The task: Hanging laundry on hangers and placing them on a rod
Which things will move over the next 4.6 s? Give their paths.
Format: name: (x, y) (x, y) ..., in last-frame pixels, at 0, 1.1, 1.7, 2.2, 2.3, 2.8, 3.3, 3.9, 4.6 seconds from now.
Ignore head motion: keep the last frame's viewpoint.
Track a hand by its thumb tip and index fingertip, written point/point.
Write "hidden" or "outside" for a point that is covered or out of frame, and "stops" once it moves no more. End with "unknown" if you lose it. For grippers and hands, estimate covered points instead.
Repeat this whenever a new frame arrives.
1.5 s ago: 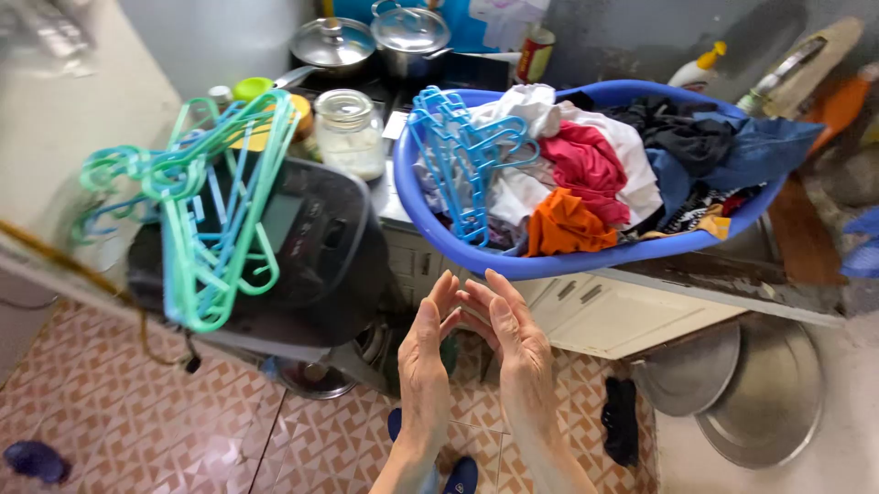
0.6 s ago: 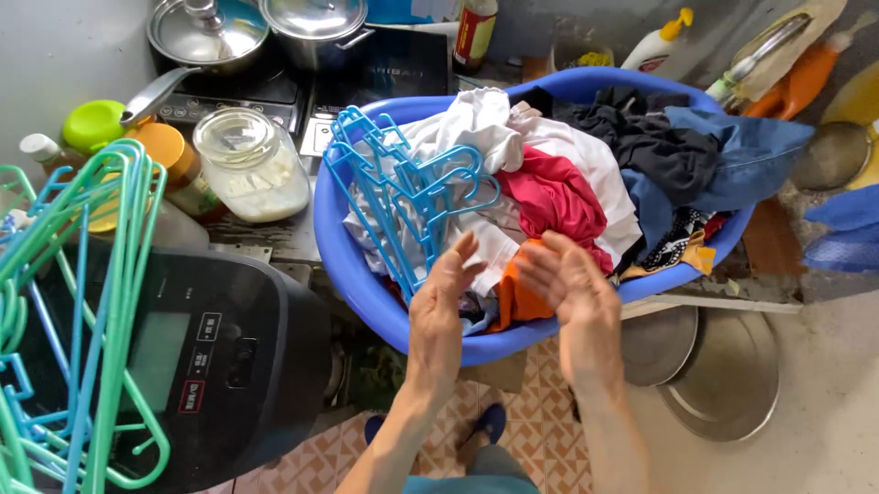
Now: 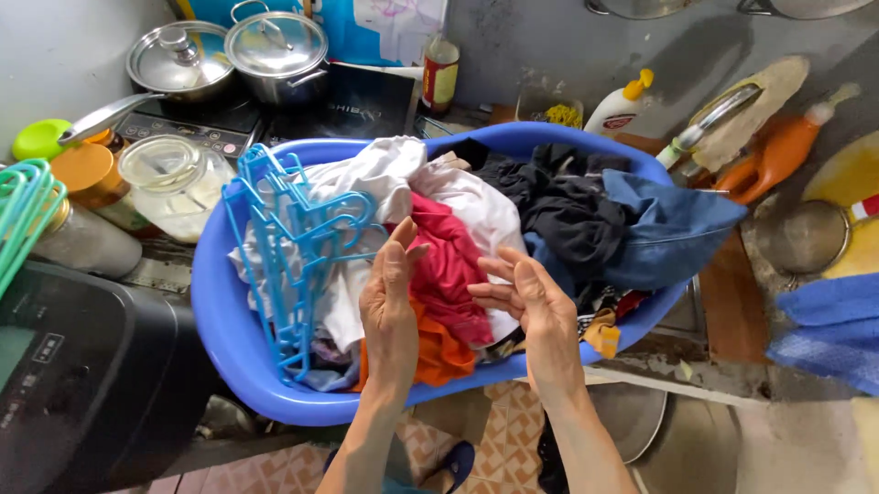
small blue plastic hanger: hidden (439, 86) (430, 126) (435, 85) (441, 62) outside (501, 98) (626, 292) (703, 297)
pink-red child's dress: (444, 268) (444, 268) (444, 268) (444, 268) (444, 268) (444, 268) (444, 268) (463, 240) (617, 356)
left hand: (393, 252)/(410, 220) (420, 100)/(408, 74) (411, 108)/(416, 92) (388, 111)/(382, 106) (390, 110)/(384, 103) (422, 50)/(393, 35) (448, 110)/(432, 81) (550, 287)/(548, 290) (569, 363)/(595, 360)
right hand: (526, 268)/(501, 249) (450, 118)/(445, 121) (450, 170)/(453, 168) (454, 132)/(461, 139) (459, 110)/(462, 120) (464, 67)/(450, 76) (506, 169)/(484, 166) (591, 262)/(567, 278) (670, 347)/(680, 357)

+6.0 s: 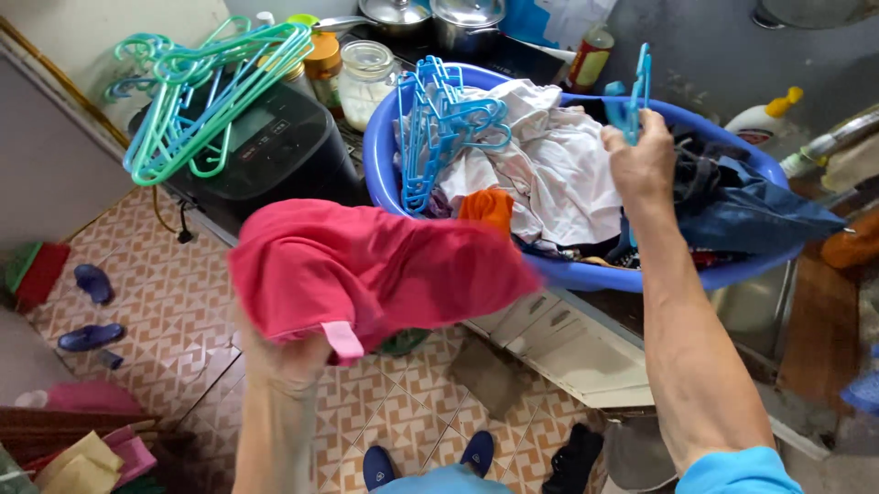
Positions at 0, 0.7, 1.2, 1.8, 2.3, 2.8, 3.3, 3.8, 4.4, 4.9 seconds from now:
small blue plastic hanger: (636, 103) (537, 172) stops
pink-red child's dress: (371, 272) (343, 314) (394, 332) (276, 366) (229, 351) (240, 389) (238, 371) (244, 308) (215, 349) (210, 354)
green plastic hanger: hidden hidden hidden hidden hidden hidden (217, 86) (234, 90) (175, 39) (197, 193)
left hand: (266, 260)/(301, 256) (253, 302)/(280, 295) (257, 356)/(232, 323) (47, 407)/(44, 379) outside (101, 368)/(120, 373) (133, 291)/(142, 289) (140, 263)/(148, 260) (78, 280)/(93, 284) (63, 326)/(69, 319)
right hand: (608, 127)/(631, 108) (372, 290)/(356, 281) (297, 276)/(280, 278) (248, 340)/(227, 321) (275, 276)/(257, 268) (257, 268)/(249, 264) (217, 73)/(216, 70) (236, 58)/(228, 55) (208, 10)/outside (205, 265)/(208, 266)

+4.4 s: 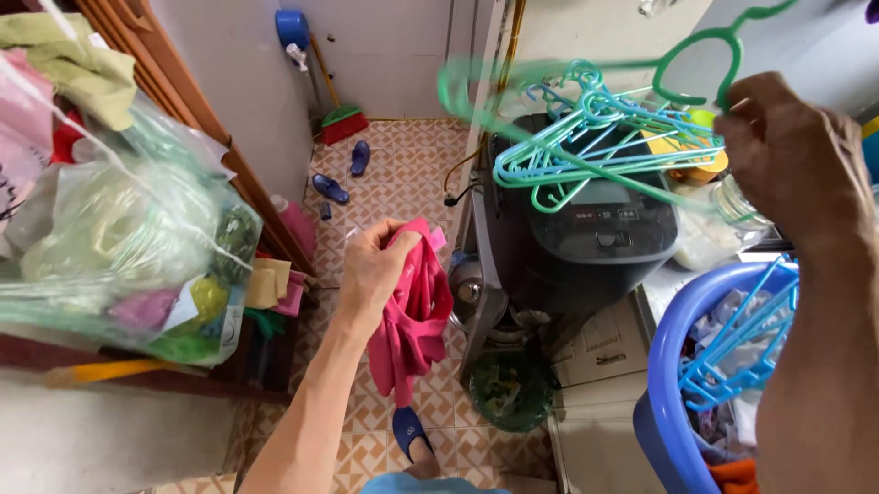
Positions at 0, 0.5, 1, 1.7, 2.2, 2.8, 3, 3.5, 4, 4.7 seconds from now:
pink-red child's dress: (409, 313) (406, 377) (323, 467) outside outside outside outside outside outside outside
green plastic hanger: (659, 117) (560, 254) (430, 353) (349, 478) outside (463, 478) outside outside outside outside
left hand: (419, 232)/(422, 241) (407, 288)/(413, 285) (193, 381)/(206, 359) outside/(199, 431) (324, 489)/(333, 472) (349, 458)/(357, 442) outside outside outside/(342, 398) (378, 456)/(393, 460)
right hand: (721, 118)/(732, 102) (507, 309)/(505, 308) (470, 388)/(478, 390) (409, 492)/(420, 487) outside outside outside outside outside outside

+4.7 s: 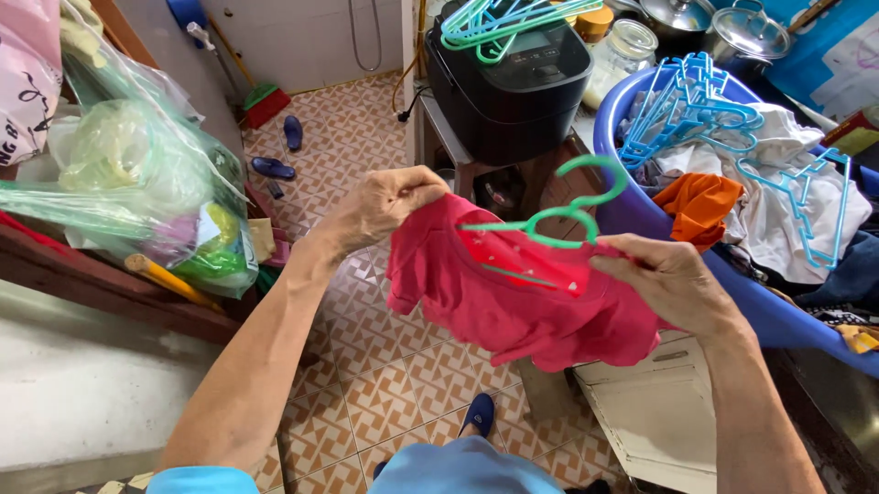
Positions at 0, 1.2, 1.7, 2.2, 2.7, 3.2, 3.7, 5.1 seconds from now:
pink-red child's dress: (515, 295) (481, 299) (411, 296) (395, 294) (348, 162) (277, 40) outside outside
green plastic hanger: (552, 236) (480, 234) (363, 231) (293, 175) outside outside outside outside
left hand: (440, 192)/(449, 202) (424, 228)/(429, 230) (337, 226)/(341, 222) (292, 193)/(263, 152) (292, 115)/(264, 91) (272, 6)/outside outside outside
right hand: (599, 268)/(592, 245) (549, 276)/(544, 241) (535, 284)/(527, 279) (471, 252)/(471, 249) (393, 104)/(395, 115) outside outside outside

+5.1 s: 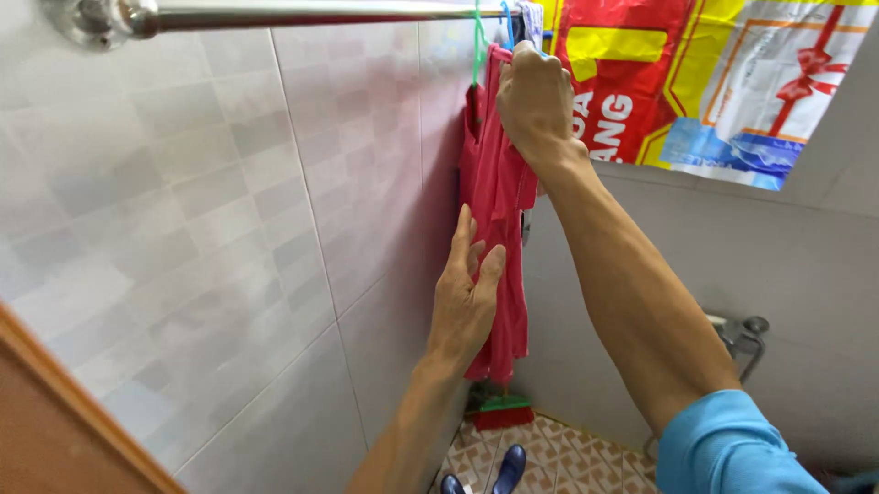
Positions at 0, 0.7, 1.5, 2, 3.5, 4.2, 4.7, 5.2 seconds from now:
green plastic hanger: (478, 48) (500, 55) (496, 88) hidden hidden hidden hidden hidden
left hand: (498, 251)/(462, 205) (493, 256)/(458, 219) (474, 352)/(450, 305) outside/(437, 475) unknown
right hand: (508, 62)/(510, 71) (504, 102)/(513, 110) (489, 343)/(531, 294) outside unknown

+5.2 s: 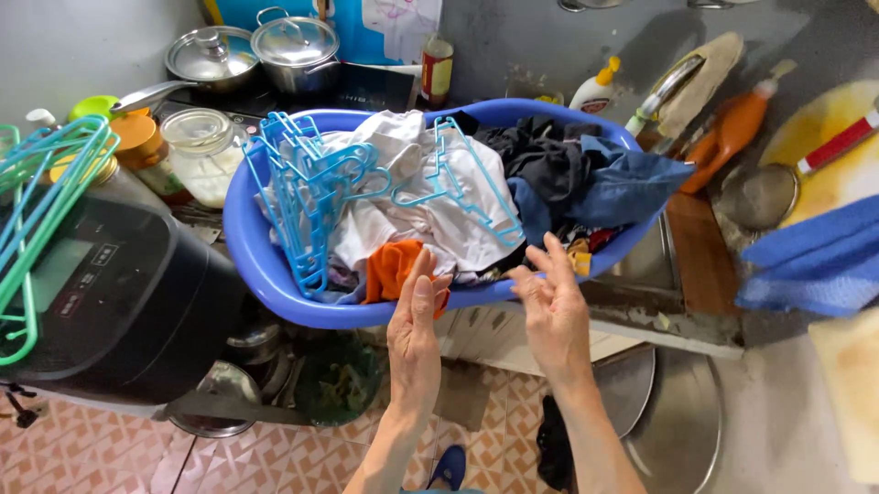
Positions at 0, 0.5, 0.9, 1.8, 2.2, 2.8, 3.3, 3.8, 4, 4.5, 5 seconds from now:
small blue plastic hanger: (460, 181) (460, 181) (460, 181) (460, 181) (460, 181) (450, 178) (493, 138) (599, 166) (573, 176) (571, 176) (652, 239)
black garment: (545, 162) (545, 162) (560, 124) (526, 153) (530, 143) (539, 130) (539, 130) (539, 130) (537, 136) (568, 109) (560, 189)
left hand: (420, 286)/(427, 253) (527, 251)/(515, 214) (488, 251)/(475, 228) (466, 237)/(451, 208) (459, 247)/(456, 224) (475, 224)/(474, 206) (509, 222)/(520, 220) (468, 161)/(480, 118) (501, 140)/(493, 140) (543, 189)/(548, 153) (543, 282)/(562, 241)
right hand: (518, 271)/(545, 235) (561, 183)/(557, 182) (669, 81)/(656, 86) (572, 95)/(568, 83) (573, 158)/(571, 144) (479, 173)/(477, 165) (515, 192)/(487, 173) (592, 189)/(594, 171) (555, 196)/(558, 185) (541, 200)/(553, 178) (600, 280)/(601, 259)

